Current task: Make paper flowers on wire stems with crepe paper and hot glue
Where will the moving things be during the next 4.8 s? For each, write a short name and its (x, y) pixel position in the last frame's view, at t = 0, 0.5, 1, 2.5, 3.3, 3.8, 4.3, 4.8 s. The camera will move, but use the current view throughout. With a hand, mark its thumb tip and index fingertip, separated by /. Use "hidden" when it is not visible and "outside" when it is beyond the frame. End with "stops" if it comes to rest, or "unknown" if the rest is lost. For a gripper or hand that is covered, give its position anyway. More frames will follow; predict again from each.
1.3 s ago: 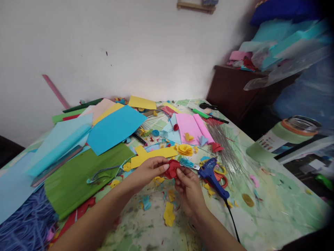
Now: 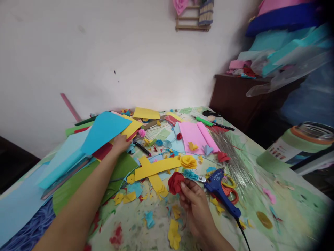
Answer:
red paper flower: (176, 183) (176, 183) (175, 184) (173, 183) (173, 183) (170, 184) (163, 185) (159, 187)
bright blue paper sheet: (105, 130) (118, 130) stops
yellow paper sheet: (130, 127) (138, 127) (137, 128) hidden hidden hidden hidden hidden
left hand: (134, 141)/(131, 140) (141, 141)/(141, 142) (142, 150)/(143, 151) (130, 158)/(131, 156) (139, 160)/(140, 160) (152, 165)/(152, 166) (151, 177)/(154, 176) (154, 179)/(157, 171)
right hand: (181, 183)/(182, 183) (181, 183)/(180, 184) (180, 183)/(181, 184) (178, 185)/(179, 185) (178, 185)/(179, 187) (174, 186)/(177, 187) (168, 186)/(170, 186) (164, 188)/(166, 187)

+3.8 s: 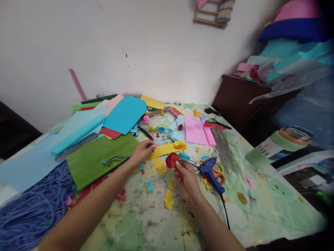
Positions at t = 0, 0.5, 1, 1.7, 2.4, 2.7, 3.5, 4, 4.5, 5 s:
red paper flower: (172, 160) (166, 160) (162, 161) (166, 163) (171, 158) stops
smartphone: (77, 146) (77, 146) (77, 146) (77, 146) (77, 146) (77, 146) (77, 146) (80, 144) (83, 140) (90, 146)
light blue paper flower: (184, 157) (184, 157) (184, 157) (182, 158) (189, 159) (189, 159) (193, 159) stops
left hand: (156, 145)/(155, 147) (155, 154)/(157, 155) (159, 154)/(160, 150) (170, 172)/(172, 169) (154, 170)/(160, 168) (157, 167)/(158, 170) (103, 143)/(106, 140) (70, 140)/(71, 145) (80, 148)/(65, 135) (81, 144)/(78, 137)
right hand: (176, 161)/(177, 164) (170, 160)/(171, 162) (167, 161)/(168, 162) (172, 163)/(173, 163) (177, 160)/(175, 161) (177, 160)/(177, 161) (176, 162)/(180, 162) stops

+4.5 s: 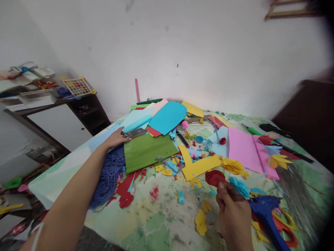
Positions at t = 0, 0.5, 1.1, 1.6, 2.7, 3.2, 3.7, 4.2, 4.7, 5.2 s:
red paper flower: (215, 178) (214, 178) (215, 178) (212, 178) (209, 180) (206, 183) (206, 185) (206, 183) (212, 200) (208, 188)
smartphone: (134, 133) (138, 139) stops
yellow paper flower: (233, 166) (232, 166) (232, 167) (229, 166) (220, 165) (217, 165) (216, 166) (219, 165) (221, 164) (228, 163)
light blue paper flower: (240, 186) (238, 186) (239, 187) (237, 186) (231, 184) (230, 185) (229, 186) (232, 186) (235, 184) (239, 185)
left hand: (132, 139)/(125, 127) (134, 136)/(132, 130) (133, 140)/(132, 132) (182, 168)/(185, 156) (209, 179)/(208, 177) (209, 183)/(207, 182) (209, 188)/(210, 190) (209, 181)/(210, 188) (215, 196)/(213, 209) (212, 186)/(211, 186)
right hand: (219, 183)/(220, 184) (218, 184)/(220, 184) (219, 184)/(219, 184) (217, 183)/(217, 183) (215, 182)/(214, 184) (213, 184)/(214, 186) (213, 186)/(214, 186) (215, 186)/(216, 185) (217, 184)/(217, 181) (217, 183)/(221, 181)

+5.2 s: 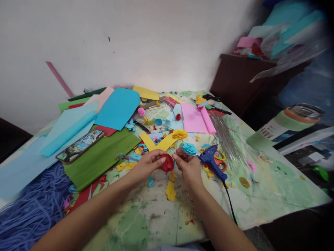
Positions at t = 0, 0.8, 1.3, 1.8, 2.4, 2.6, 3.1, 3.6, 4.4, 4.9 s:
red paper flower: (166, 163) (152, 160) (150, 171) (154, 166) (153, 167) (154, 167) (154, 167) (154, 169) stops
light blue paper flower: (189, 149) (184, 138) (178, 144) stops
left hand: (168, 159)/(170, 159) (153, 158)/(153, 154) (153, 164)/(152, 159) (149, 163)/(153, 157) (152, 169)/(154, 158) (151, 170)/(154, 160) (154, 174)/(155, 160) (152, 174)/(155, 161) (154, 179)/(156, 163) (152, 177)/(158, 164)
right hand: (173, 155)/(177, 151) (182, 149)/(181, 143) (147, 182)/(145, 161) (153, 174)/(153, 159) (150, 177)/(152, 159) (151, 175)/(152, 162) (154, 172)/(156, 160) (157, 168)/(155, 163) stops

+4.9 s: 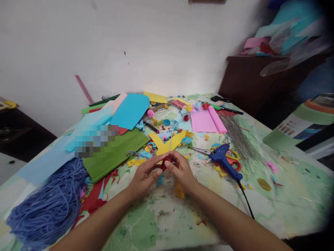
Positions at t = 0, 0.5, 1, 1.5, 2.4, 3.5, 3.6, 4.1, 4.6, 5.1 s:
red paper flower: (164, 165) (165, 162) (164, 161) (163, 163) (163, 164) (162, 162) (162, 162) (160, 161) (160, 159) (153, 156)
left hand: (161, 170)/(166, 157) (160, 169)/(163, 159) (160, 167)/(163, 160) (161, 168)/(163, 161) (159, 165)/(162, 160) (159, 165)/(161, 158) (159, 164)/(161, 160) (160, 164)/(160, 155) (159, 161)/(156, 152) (155, 161)/(156, 157)
right hand: (166, 162)/(165, 157) (163, 166)/(166, 153) (164, 168)/(166, 153) (164, 169)/(165, 154) (166, 166)/(164, 156) (165, 165)/(164, 165) (165, 165)/(164, 164) (166, 164)/(166, 163) (168, 161)/(169, 155) (183, 149)/(183, 147)

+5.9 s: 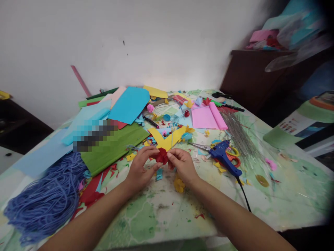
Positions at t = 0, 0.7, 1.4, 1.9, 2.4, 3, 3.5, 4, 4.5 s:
left hand: (160, 164)/(160, 153) (161, 164)/(160, 151) (161, 163)/(161, 154) (163, 167)/(161, 155) (162, 165)/(161, 155) (160, 161)/(161, 153) (163, 168)/(166, 154) (163, 165)/(164, 155) (165, 169)/(162, 160)
right hand: (167, 154)/(167, 158) (165, 157)/(165, 160) (166, 158)/(165, 163) (166, 160)/(166, 163) (162, 162)/(165, 164) (166, 157)/(166, 164) (168, 158)/(169, 165) (165, 160)/(167, 163) (167, 159)/(168, 162)

